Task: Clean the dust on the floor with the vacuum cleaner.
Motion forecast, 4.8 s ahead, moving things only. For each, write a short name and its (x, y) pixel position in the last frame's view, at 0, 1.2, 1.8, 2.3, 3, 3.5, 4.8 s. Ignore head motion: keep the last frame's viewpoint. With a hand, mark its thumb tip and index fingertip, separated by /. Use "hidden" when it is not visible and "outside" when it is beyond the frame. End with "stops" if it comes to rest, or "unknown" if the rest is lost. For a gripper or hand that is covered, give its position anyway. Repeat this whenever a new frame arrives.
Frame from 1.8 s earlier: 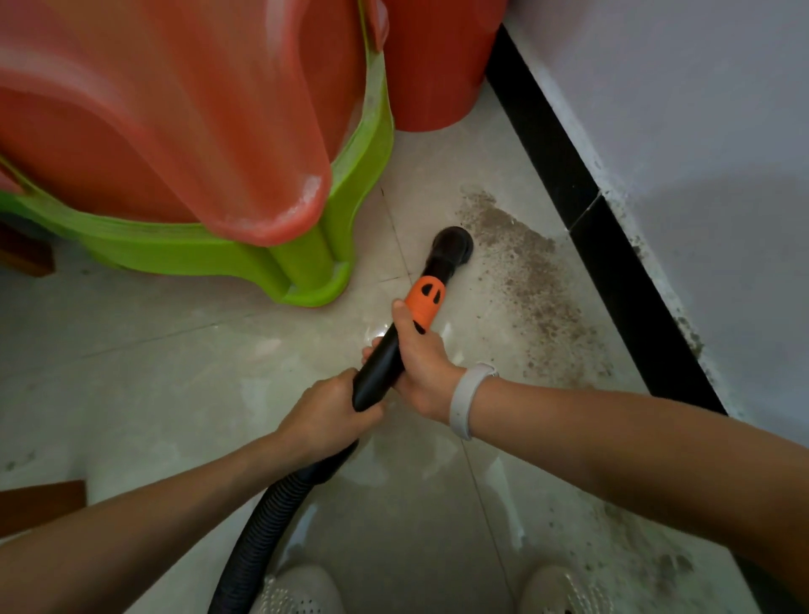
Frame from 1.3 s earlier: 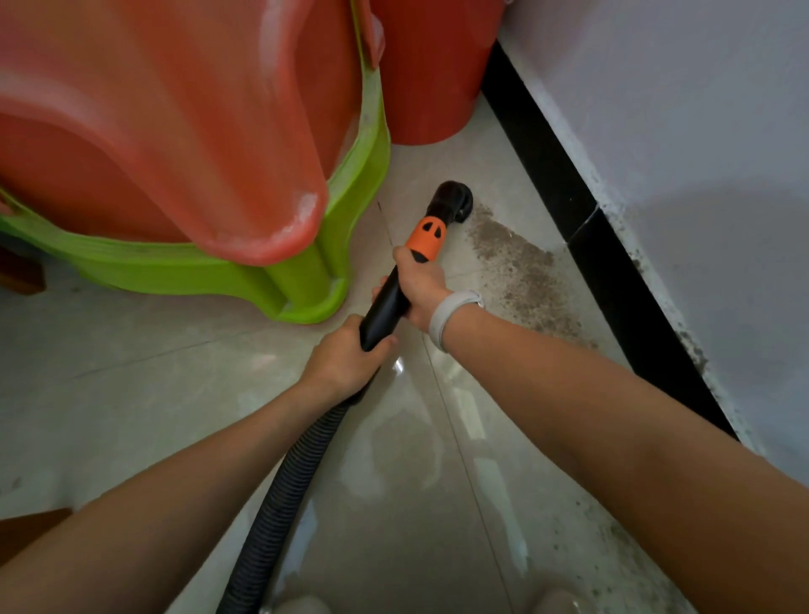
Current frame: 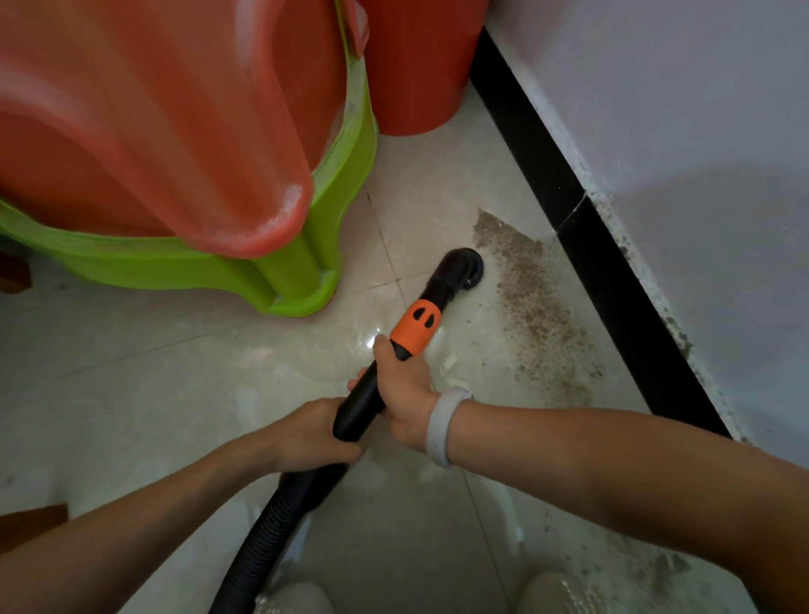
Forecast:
black and orange vacuum wand with hose: (363, 401) (368, 354) (354, 383) (371, 420) (361, 345) (393, 281) (402, 281)
left hand: (353, 449)/(350, 434) (363, 398)/(349, 381) (346, 434)/(333, 415) (350, 464)/(339, 442) (357, 359)/(347, 392) (398, 281)/(388, 332) (406, 283)/(388, 329)
right hand: (374, 337)/(377, 357) (374, 296)/(377, 317) (361, 325)/(366, 347) (397, 364)/(395, 378) (372, 282)/(367, 308) (403, 234)/(401, 252) (417, 234)/(412, 252)

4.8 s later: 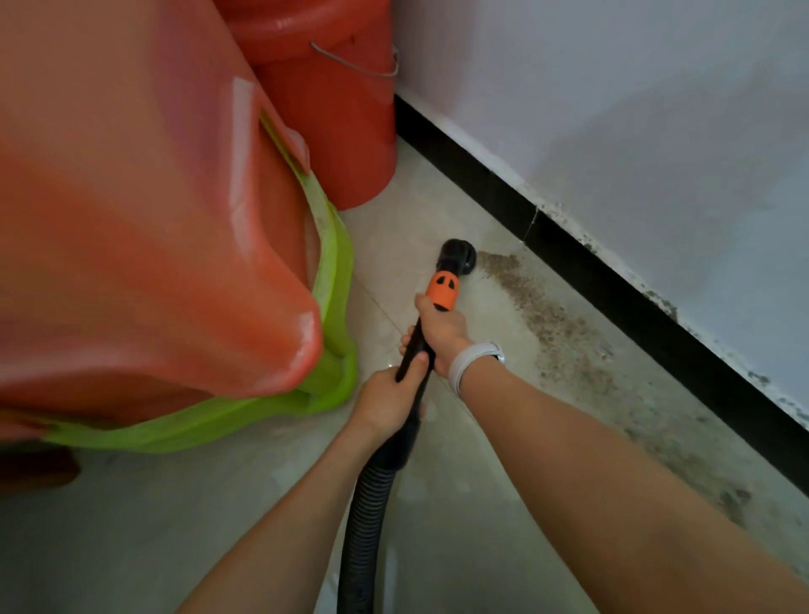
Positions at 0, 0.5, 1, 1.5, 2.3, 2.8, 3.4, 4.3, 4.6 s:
black and orange vacuum wand with hose: (417, 347) (446, 366) (441, 378) (396, 326) (446, 346) (460, 360) (453, 325) (508, 405) (546, 444)
left hand: (422, 349)/(422, 393) (454, 368)/(449, 415) (450, 381)/(437, 425) (398, 332)/(397, 378) (449, 348)/(443, 396) (469, 363)/(459, 412) (455, 324)/(456, 374) (512, 409)/(487, 444) (549, 452)/(513, 478)
right hand: (413, 300)/(415, 318) (445, 311)/(445, 336) (458, 326)/(449, 344) (393, 273)/(394, 297) (449, 296)/(446, 317) (477, 308)/(468, 328) (454, 268)/(451, 294) (532, 351)/(520, 373) (577, 393)/(565, 412)

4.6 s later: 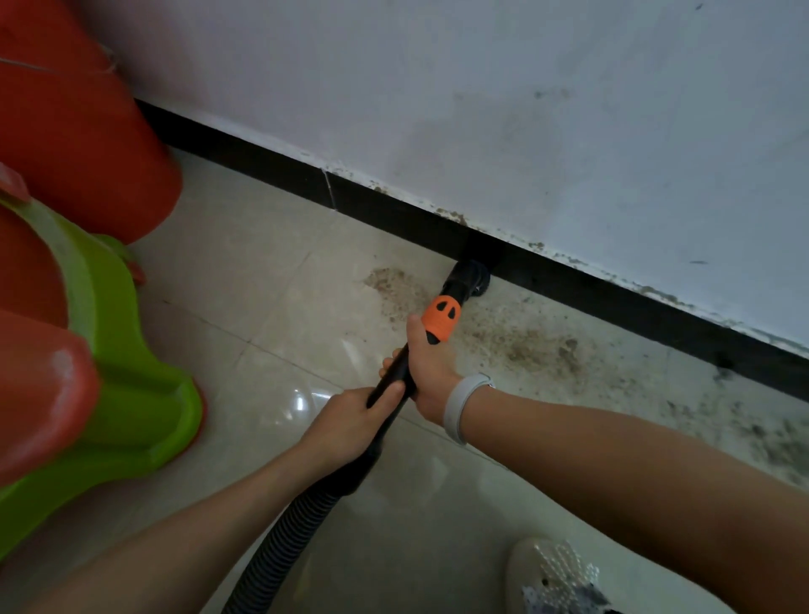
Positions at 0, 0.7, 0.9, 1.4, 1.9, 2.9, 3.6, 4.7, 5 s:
black and orange vacuum wand with hose: (398, 375) (323, 355) (285, 358) (274, 425) (293, 346) (267, 432) (275, 526) (275, 477) (367, 483)
left hand: (399, 380)/(384, 421) (320, 359)/(321, 400) (282, 359)/(286, 402) (272, 428)/(264, 476) (292, 348)/(288, 395) (265, 436)/(280, 483) (277, 523)/(278, 582) (261, 490)/(252, 558) (353, 499)/(329, 543)
right hand: (407, 318)/(406, 339) (323, 297)/(327, 322) (277, 299)/(285, 326) (279, 358)/(279, 389) (293, 291)/(293, 321) (251, 372)/(259, 399) (277, 449)/(279, 481) (295, 386)/(297, 404) (413, 399)/(408, 420)

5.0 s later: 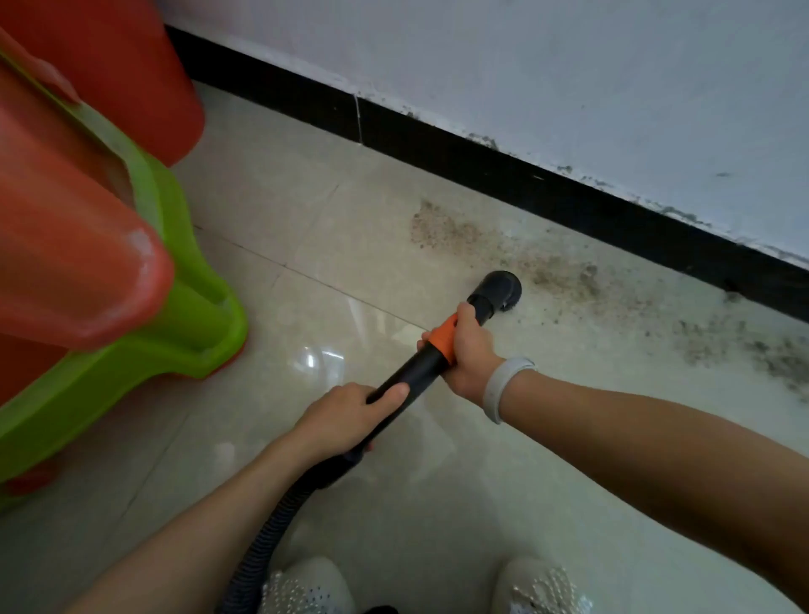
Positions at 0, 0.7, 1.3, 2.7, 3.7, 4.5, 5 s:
black and orange vacuum wand with hose: (412, 377) (340, 315) (395, 343) (358, 293) (377, 274) (393, 300) (438, 317)
left hand: (405, 383)/(380, 427) (329, 320)/(326, 378) (388, 346)/(373, 402) (345, 299)/(353, 358) (370, 274)/(370, 338) (387, 305)/(384, 368) (433, 322)/(419, 382)
right hand: (450, 307)/(446, 325) (352, 237)/(354, 260) (420, 270)/(419, 291) (357, 234)/(363, 251) (381, 221)/(377, 241) (398, 248)/(397, 266) (454, 265)/(448, 284)

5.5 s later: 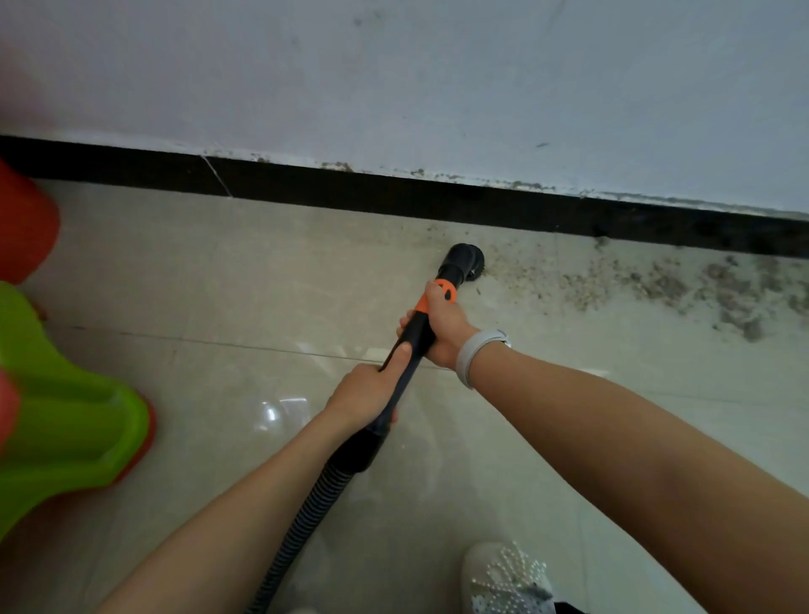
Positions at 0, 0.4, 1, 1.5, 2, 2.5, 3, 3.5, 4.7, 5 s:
black and orange vacuum wand with hose: (412, 338) (447, 330) (287, 321) (353, 320) (402, 316) (429, 311) (335, 308) (371, 309) (490, 312) (513, 309)
left hand: (408, 343)/(401, 405) (444, 334)/(430, 392) (274, 327)/(294, 388) (344, 325)/(348, 385) (397, 321)/(391, 375) (426, 314)/(415, 369) (326, 314)/(336, 367) (367, 313)/(369, 362) (488, 316)/(466, 357) (514, 312)/(488, 353)
right hand: (421, 285)/(415, 307) (460, 278)/(453, 296) (281, 268)/(283, 287) (355, 269)/(353, 287) (406, 266)/(402, 285) (437, 261)/(430, 281) (334, 256)/(334, 275) (370, 256)/(369, 274) (503, 266)/(497, 280) (526, 261)/(517, 275)

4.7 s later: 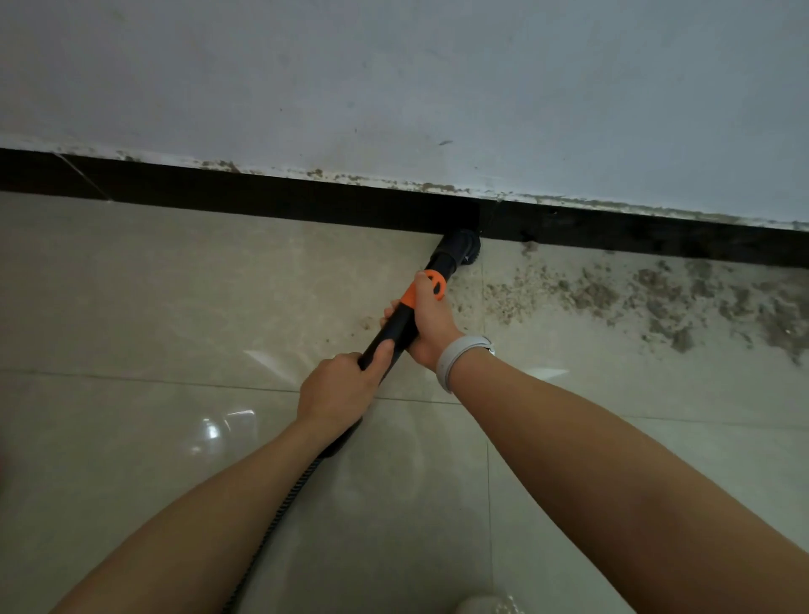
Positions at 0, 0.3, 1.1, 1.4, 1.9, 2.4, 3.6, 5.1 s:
black and orange vacuum wand with hose: (394, 332) (420, 328) (349, 353) (368, 372) (391, 323) (375, 377) (207, 474) (111, 591)
left hand: (386, 339)/(368, 384) (415, 333)/(393, 379) (341, 364)/(323, 413) (357, 383)/(334, 435) (384, 330)/(361, 380) (363, 388)/(331, 435) (177, 495)/(174, 560) (102, 609)/outside
right hand: (410, 279)/(404, 294) (435, 273)/(429, 287) (359, 294)/(352, 313) (388, 313)/(374, 337) (402, 269)/(393, 291) (403, 325)/(392, 345) (234, 398)/(227, 423) (129, 489)/(121, 532)

